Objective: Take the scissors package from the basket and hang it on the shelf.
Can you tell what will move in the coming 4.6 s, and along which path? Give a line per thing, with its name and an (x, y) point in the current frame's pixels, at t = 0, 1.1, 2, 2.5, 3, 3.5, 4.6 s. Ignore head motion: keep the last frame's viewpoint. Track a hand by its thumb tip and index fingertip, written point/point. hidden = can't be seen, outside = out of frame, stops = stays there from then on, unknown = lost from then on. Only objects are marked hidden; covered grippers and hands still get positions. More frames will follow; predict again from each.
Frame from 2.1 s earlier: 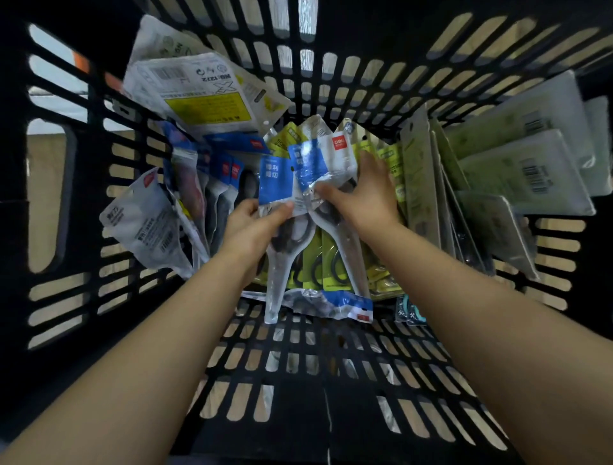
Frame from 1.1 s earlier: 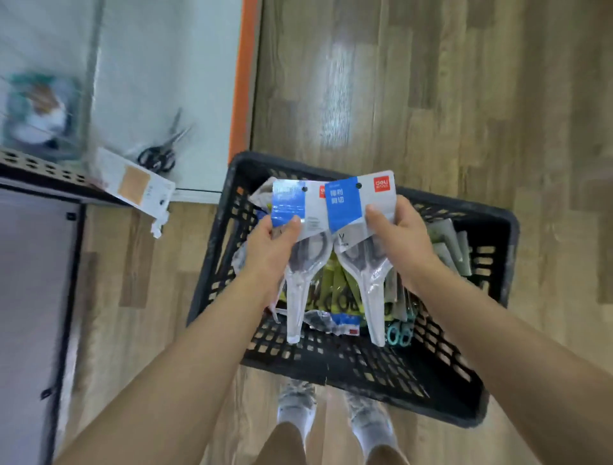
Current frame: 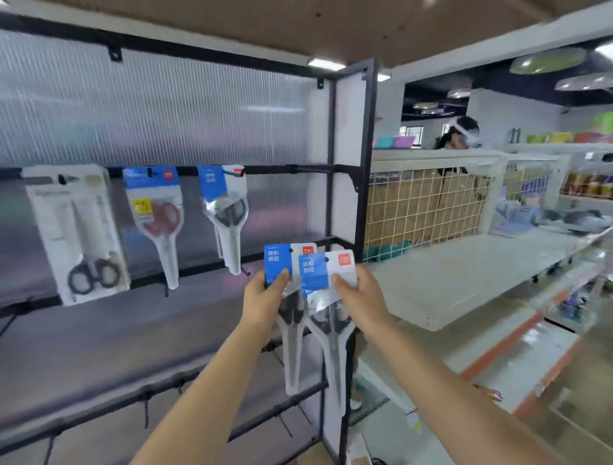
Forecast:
blue-and-white scissors package: (330, 316) (245, 219) (237, 216) (230, 216) (220, 185) (220, 185) hidden
blue-and-white scissors package: (289, 307) (186, 235) (183, 233) (183, 231) (224, 241) (242, 216) (229, 209)
left hand: (286, 270)/(289, 273) (187, 207)/(185, 207) (179, 208)/(179, 203) (180, 207)/(181, 202) (226, 225)/(227, 222) (239, 230)/(233, 229) (218, 213)/(215, 216)
right hand: (333, 273)/(334, 269) (253, 173)/(253, 185) (243, 179)/(244, 183) (236, 179)/(244, 185) (244, 204)/(243, 205) (248, 167)/(248, 169) (239, 167)/(240, 170)

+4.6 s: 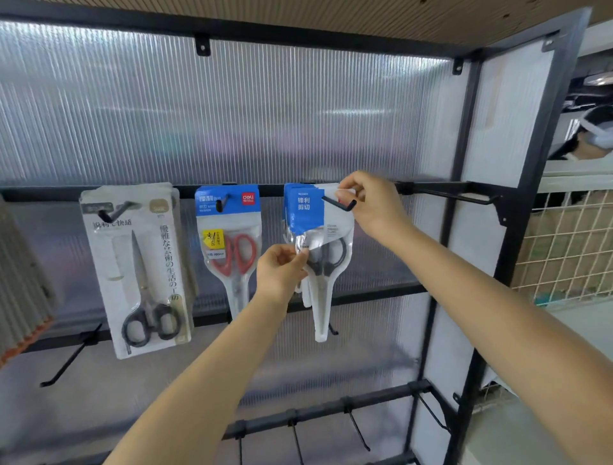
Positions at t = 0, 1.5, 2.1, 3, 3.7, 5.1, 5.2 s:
left hand: (304, 249)/(301, 254) outside unknown
right hand: (339, 189)/(339, 192) outside unknown

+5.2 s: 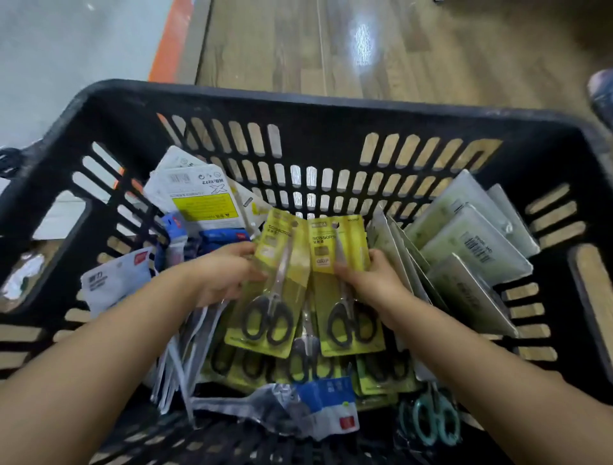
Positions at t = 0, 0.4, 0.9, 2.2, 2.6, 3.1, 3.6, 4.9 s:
yellow-green scissors package: (345, 285) (333, 288) (313, 238) hidden hidden hidden hidden hidden
yellow-green scissors package: (271, 284) (270, 287) (230, 256) hidden hidden hidden hidden hidden
left hand: (266, 278)/(277, 261) (271, 275)/(281, 258) (228, 225)/(242, 224) unknown
right hand: (329, 262)/(351, 251) (334, 256)/(337, 252) (328, 211)/(329, 207) unknown

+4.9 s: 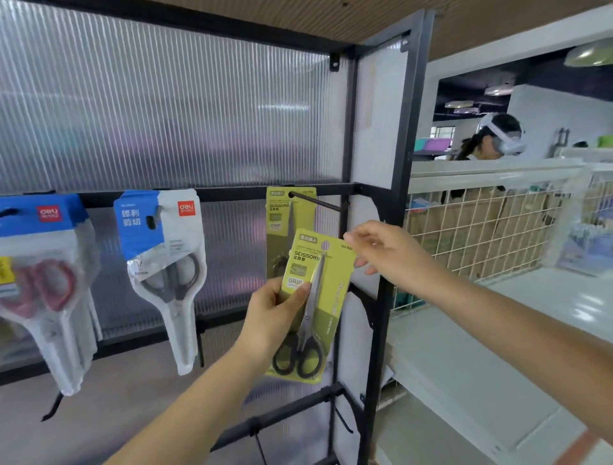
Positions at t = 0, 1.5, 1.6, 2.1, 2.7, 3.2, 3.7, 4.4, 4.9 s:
yellow-green scissors package: (310, 305) (319, 251) (312, 246) (298, 237) (293, 237) (293, 237) (293, 237) hidden hidden
left hand: (308, 283)/(312, 289) (299, 280)/(303, 284) (292, 272)/(294, 274) (280, 259)/(279, 262) (300, 304)/(290, 280) (340, 392)/(321, 339) outside outside outside
right hand: (344, 234)/(341, 240) (329, 194)/(329, 194) (320, 193)/(322, 193) (312, 189)/(314, 189) (334, 263)/(341, 234) (367, 389)/(383, 338) outside unknown

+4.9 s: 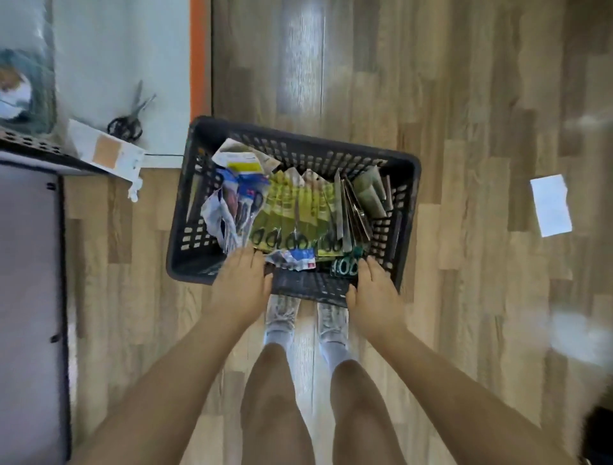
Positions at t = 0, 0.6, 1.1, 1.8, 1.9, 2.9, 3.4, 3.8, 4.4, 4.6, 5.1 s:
yellow-green scissors package: hidden (314, 214) (314, 214) (312, 224) (312, 225) (303, 226) (292, 222) (300, 198) (299, 199) (301, 200) (267, 164)
yellow-green scissors package: (297, 221) (297, 221) (297, 221) (289, 229) (287, 231) (282, 234) (279, 230) (275, 213) (268, 209) (266, 211) (143, 187)
left hand: (270, 270)/(260, 252) (300, 226)/(287, 216) (293, 221)/(273, 203) (289, 221)/(269, 200) (288, 220)/(268, 198) (281, 207)/(278, 204) (280, 198)/(281, 199) (271, 172)/(275, 177) (262, 171)/(266, 169) (260, 173)/(265, 175) (175, 129)/(184, 138)
right hand: (354, 280)/(363, 251) (316, 224)/(323, 209) (312, 221)/(322, 206) (309, 213)/(320, 199) (307, 214)/(321, 198) (298, 218)/(328, 204) (298, 204)/(302, 202) (310, 172)/(305, 171) (308, 175)/(306, 171) (309, 177)/(309, 171) (285, 113)/(277, 118)

